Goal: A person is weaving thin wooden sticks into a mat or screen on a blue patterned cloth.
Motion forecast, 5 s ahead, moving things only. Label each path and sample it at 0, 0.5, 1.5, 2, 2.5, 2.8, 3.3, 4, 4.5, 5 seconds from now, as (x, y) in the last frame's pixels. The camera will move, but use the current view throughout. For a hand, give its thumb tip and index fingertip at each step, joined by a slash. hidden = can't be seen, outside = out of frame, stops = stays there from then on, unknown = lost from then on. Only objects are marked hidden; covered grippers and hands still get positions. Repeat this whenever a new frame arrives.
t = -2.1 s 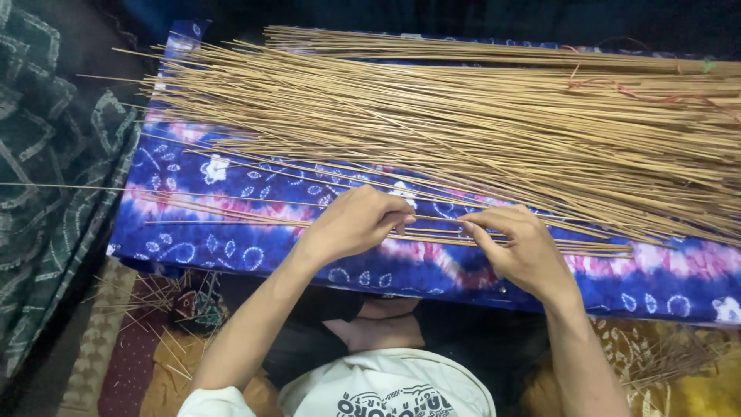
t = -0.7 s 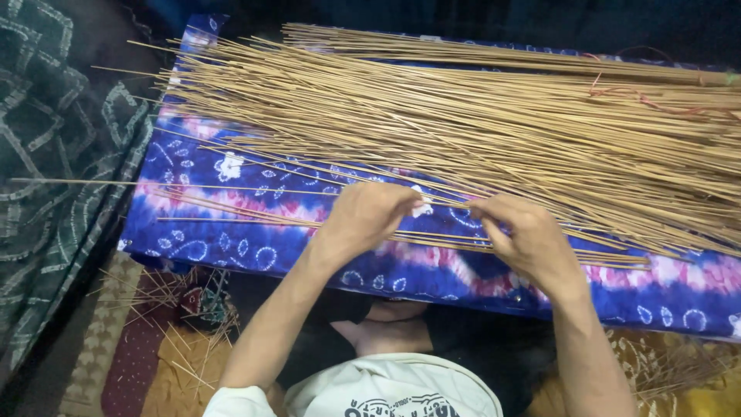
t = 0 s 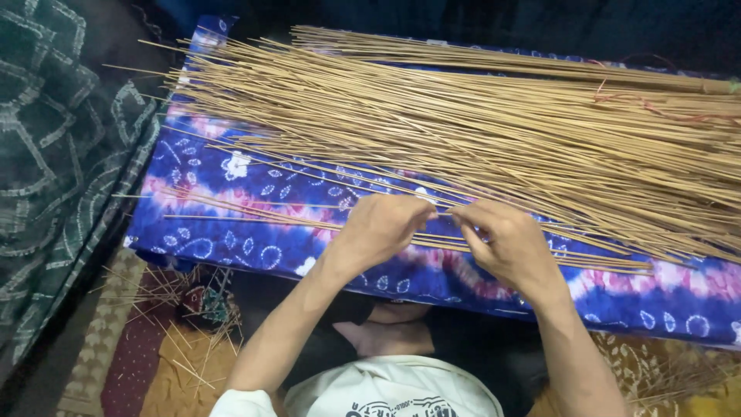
long thin wooden stick: (345, 208) (444, 205) (458, 205) (535, 228) (547, 231) (557, 231) (565, 230) (574, 234) (587, 237) (600, 241)
left hand: (422, 218)/(425, 219) (401, 207)/(403, 206) (394, 205)/(399, 206) (406, 217)/(414, 215) (408, 220)/(412, 221) (411, 222)/(412, 223) (390, 216)/(397, 214) (372, 212)/(377, 211) (382, 206)/(397, 203) (392, 213)/(402, 206)
right hand: (464, 226)/(453, 222) (477, 220)/(464, 215) (473, 219)/(460, 216) (456, 226)/(445, 222) (441, 225)/(431, 221) (432, 225)/(428, 226) (435, 220)/(426, 218) (427, 219)/(419, 213) (409, 218)/(401, 216) (400, 221)/(397, 219)

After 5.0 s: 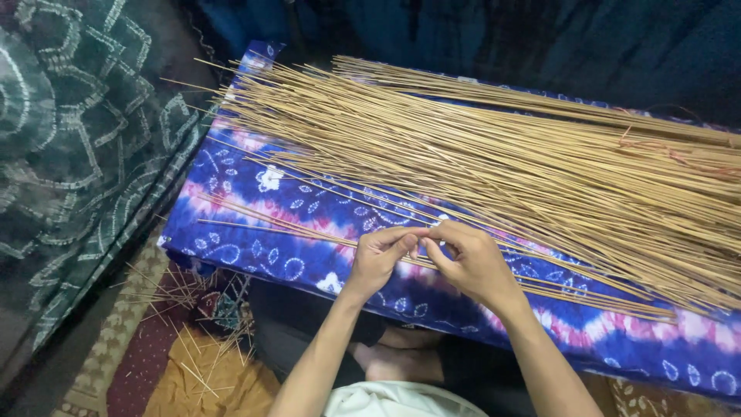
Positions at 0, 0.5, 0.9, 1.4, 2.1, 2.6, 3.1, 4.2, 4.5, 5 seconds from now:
long thin wooden stick: (619, 281) (613, 276) (607, 274) (550, 258) (452, 233) (366, 222) (326, 217) (273, 210) (263, 214) (263, 202)
left hand: (416, 237)/(426, 231) (401, 229)/(414, 224) (388, 221)/(403, 218) (387, 224)/(401, 223) (383, 219)/(398, 216) (417, 229)/(431, 228) (434, 232)/(447, 233) (444, 235)/(453, 239) (448, 239)/(459, 243) (452, 235)/(463, 241)
right hand: (425, 245)/(421, 243) (430, 242)/(423, 240) (441, 237)/(431, 232) (445, 241)/(434, 238) (468, 246)/(456, 241) (457, 247)/(446, 243) (467, 248)/(455, 243) (489, 256)/(477, 255) (495, 259)/(480, 255) (497, 255)/(488, 244)

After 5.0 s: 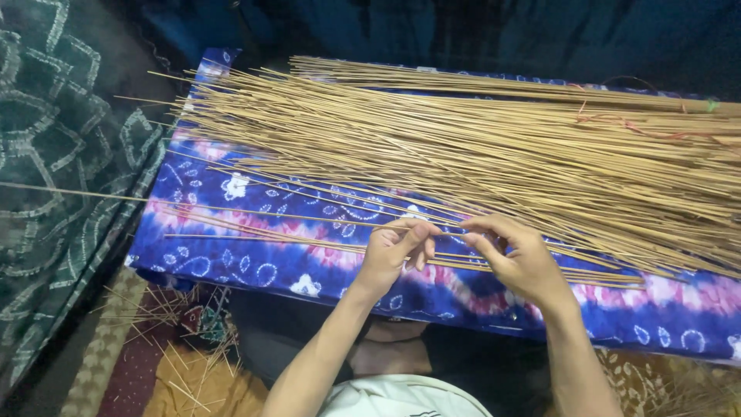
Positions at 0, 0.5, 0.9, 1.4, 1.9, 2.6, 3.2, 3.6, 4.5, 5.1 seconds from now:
long thin wooden stick: (232, 210) (234, 227) (239, 215) (248, 221) (273, 227) (341, 239) hidden hidden hidden hidden
small bunch of thin wooden sticks: (411, 256) (411, 256) (411, 256) (411, 256) (411, 256) (425, 255) (420, 259) (420, 259) (387, 245) (378, 246)
left hand: (424, 224)/(436, 229) (428, 229)/(439, 214) (397, 221)/(411, 207) (402, 227)/(422, 218) (413, 236)/(432, 230) (417, 247)/(417, 247) (409, 260)/(408, 247) (408, 260)/(407, 253) (427, 250)/(422, 248) (457, 265)/(451, 257)
right hand: (469, 239)/(460, 229) (470, 232)/(460, 231) (481, 228)/(469, 230) (496, 232)/(488, 229) (478, 245)/(467, 228) (478, 261)/(473, 259) (471, 271)/(478, 260) (469, 271)/(480, 266) (486, 251)/(478, 243) (713, 260)/(614, 207)

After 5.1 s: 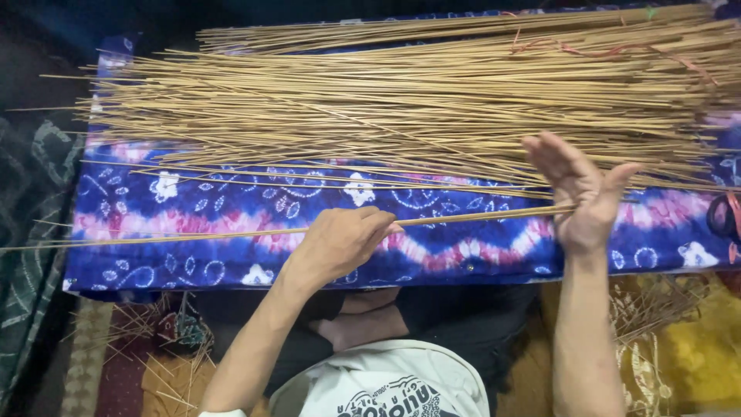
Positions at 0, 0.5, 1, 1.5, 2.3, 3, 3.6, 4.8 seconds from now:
small bunch of thin wooden sticks: (295, 231) (285, 228) (311, 232) (355, 228) (382, 224) (370, 232) stops
long thin wooden stick: hidden hidden hidden hidden (327, 177) (313, 180) (204, 246) (145, 258)
left hand: (396, 230)/(389, 224) (398, 232)/(404, 223) (366, 227)/(366, 222) (350, 232)/(353, 224) (362, 230)/(368, 218) (367, 197)/(377, 186) (382, 214)/(400, 206) (357, 213)/(360, 210)
right hand: (638, 176)/(544, 138) (576, 187)/(528, 148) (458, 215)/(456, 213) (448, 228)/(439, 224) (450, 230)/(444, 214) (481, 172)/(475, 169) (416, 212)/(405, 213) (449, 195)/(444, 190)

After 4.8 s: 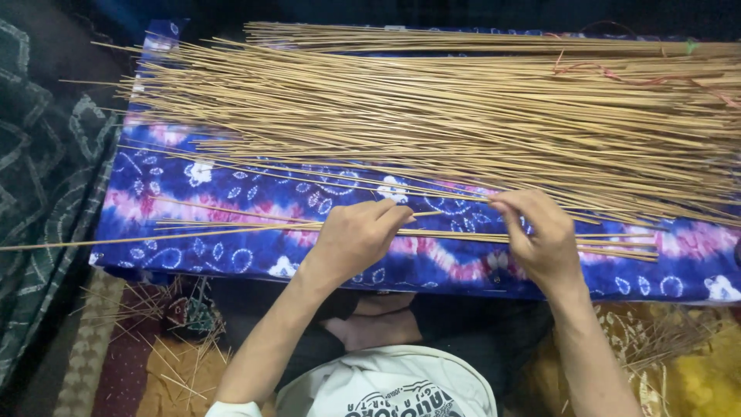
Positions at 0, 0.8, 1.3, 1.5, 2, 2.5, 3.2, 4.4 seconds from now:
long thin wooden stick: (197, 234) (269, 215) (281, 218) (289, 215) (326, 218) (418, 206) (434, 205) (527, 219)
left hand: (405, 213)/(408, 211) (427, 220)/(431, 218) (403, 214)/(408, 210) (400, 211)/(405, 208) (404, 217)/(408, 213) (390, 210)/(395, 205) (383, 211)/(389, 206) (401, 218)/(404, 216)
right hand: (496, 205)/(491, 200) (452, 229)/(440, 221) (458, 217)/(455, 211) (457, 217)/(448, 208) (444, 220)/(438, 213) (453, 213)/(445, 209) (457, 211)/(449, 206) (440, 219)/(434, 217)

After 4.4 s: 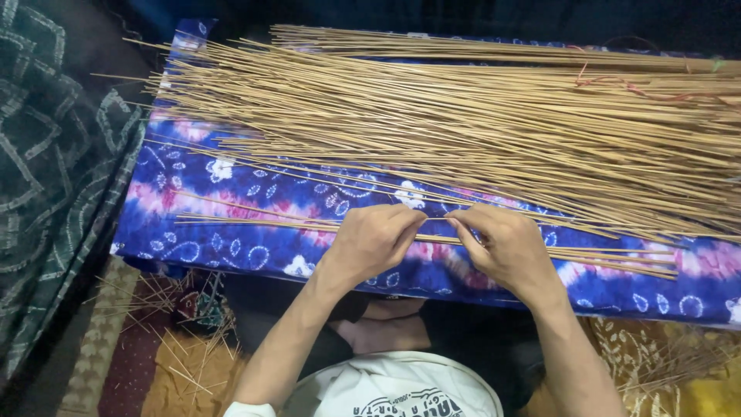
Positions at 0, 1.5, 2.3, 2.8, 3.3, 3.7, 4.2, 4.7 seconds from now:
long thin wooden stick: (544, 229) (583, 233) (610, 238) (622, 229) (572, 220) (518, 216) (421, 214) (420, 213)
left hand: (418, 222)/(421, 220) (416, 222)/(419, 220) (384, 219)/(393, 216) (405, 216)/(417, 201) (356, 186)/(369, 181) (355, 194)/(370, 191) (394, 207)/(409, 207) (398, 207)/(414, 210)
right hand: (456, 225)/(450, 223) (443, 225)/(437, 224) (444, 226)/(432, 225) (424, 217)/(413, 209) (448, 205)/(442, 197) (446, 210)/(437, 202) (439, 220)/(426, 209) (445, 219)/(432, 209)

